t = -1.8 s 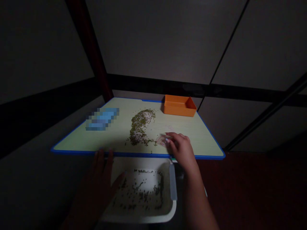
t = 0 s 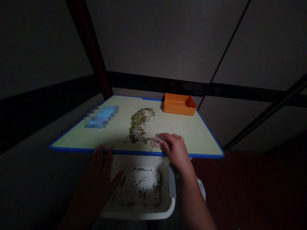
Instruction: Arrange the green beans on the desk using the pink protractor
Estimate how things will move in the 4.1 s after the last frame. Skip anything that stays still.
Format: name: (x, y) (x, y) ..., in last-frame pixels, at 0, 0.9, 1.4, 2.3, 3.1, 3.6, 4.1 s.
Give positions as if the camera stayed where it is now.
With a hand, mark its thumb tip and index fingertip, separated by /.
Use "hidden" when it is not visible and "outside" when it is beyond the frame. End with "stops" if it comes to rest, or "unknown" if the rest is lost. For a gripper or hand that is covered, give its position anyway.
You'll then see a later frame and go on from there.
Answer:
translucent pink protractor: (156, 142) (157, 144) (163, 139) (159, 138) (161, 141) stops
right hand: (162, 141)/(158, 136) (166, 142)/(160, 138) (170, 139)/(166, 134) (164, 139)/(160, 133) (166, 141)/(162, 135) (166, 141)/(161, 136) (164, 142)/(160, 137)

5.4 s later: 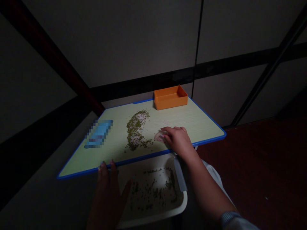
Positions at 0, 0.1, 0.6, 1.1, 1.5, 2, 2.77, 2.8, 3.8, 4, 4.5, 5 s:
translucent pink protractor: (160, 136) (160, 136) (157, 140) (157, 142) (157, 142) (156, 140) (155, 143) (155, 143) (155, 141) (153, 142) (152, 143) (151, 146)
right hand: (165, 137)/(161, 131) (164, 136)/(160, 131) (161, 138)/(156, 133) (162, 140)/(157, 136) (162, 139)/(157, 136) (160, 139)/(155, 135) (159, 142)/(153, 138) (159, 142)/(153, 138) (159, 139)/(154, 135) (158, 139)/(153, 136) (155, 139)/(151, 136) (156, 141)/(150, 139)

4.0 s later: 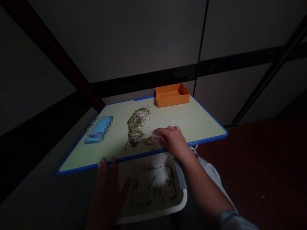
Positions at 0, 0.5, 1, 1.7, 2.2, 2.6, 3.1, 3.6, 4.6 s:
right hand: (159, 136)/(154, 133) (156, 137)/(151, 134) (157, 139)/(151, 137) (155, 137)/(150, 134) (156, 140)/(149, 137) (157, 138)/(151, 135) (158, 135)/(153, 131) (156, 135)/(152, 133) (157, 137)/(151, 134)

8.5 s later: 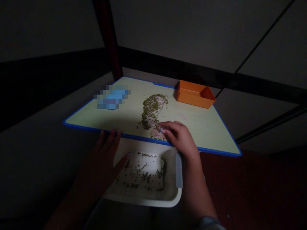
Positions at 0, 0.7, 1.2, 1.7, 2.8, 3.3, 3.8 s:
translucent pink protractor: (157, 132) (161, 134) (162, 134) (162, 134) (159, 134) (180, 127) (168, 130)
right hand: (164, 130)/(159, 125) (166, 131)/(160, 127) (168, 131)/(161, 127) (168, 132)/(162, 128) (166, 132)/(160, 127) (188, 128)/(186, 122) (175, 131)/(174, 128)

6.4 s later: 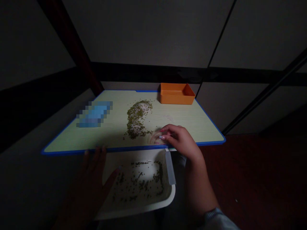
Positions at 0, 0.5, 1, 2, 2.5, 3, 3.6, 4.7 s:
translucent pink protractor: (156, 139) (163, 128) (161, 129) (160, 131) (159, 128) (171, 122) (162, 124) (162, 125)
right hand: (163, 136)/(160, 134) (168, 128)/(168, 126) (168, 127)/(168, 125) (165, 129)/(165, 127) (164, 127)/(164, 125) (173, 123)/(175, 122) (168, 125)/(167, 124) (167, 126)/(166, 125)

